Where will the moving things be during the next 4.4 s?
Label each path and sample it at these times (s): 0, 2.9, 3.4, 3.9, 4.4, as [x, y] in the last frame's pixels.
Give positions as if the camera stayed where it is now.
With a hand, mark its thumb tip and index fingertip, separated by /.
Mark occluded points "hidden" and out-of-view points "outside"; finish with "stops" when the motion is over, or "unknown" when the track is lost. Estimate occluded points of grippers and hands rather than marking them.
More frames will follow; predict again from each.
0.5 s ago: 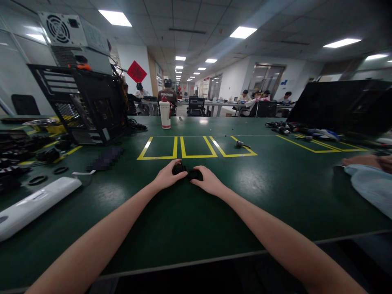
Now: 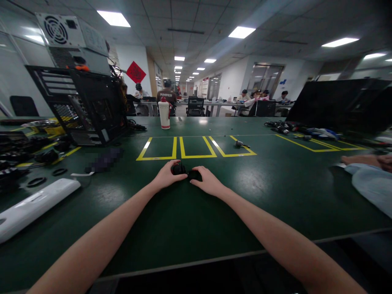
black round plastic housing: [178, 169] [106, 223] [184, 176] [184, 176] [184, 173]
black plastic ring: [194, 175] [118, 219] [191, 175] [190, 177] [189, 173]
left hand: [185, 176]/[181, 161] [117, 225]/[119, 198] [180, 184]/[189, 164] [184, 186]/[191, 167] [184, 183]/[188, 160]
right hand: [192, 181]/[192, 170] [110, 232]/[120, 200] [188, 181]/[188, 164] [193, 177]/[189, 165] [192, 176]/[190, 167]

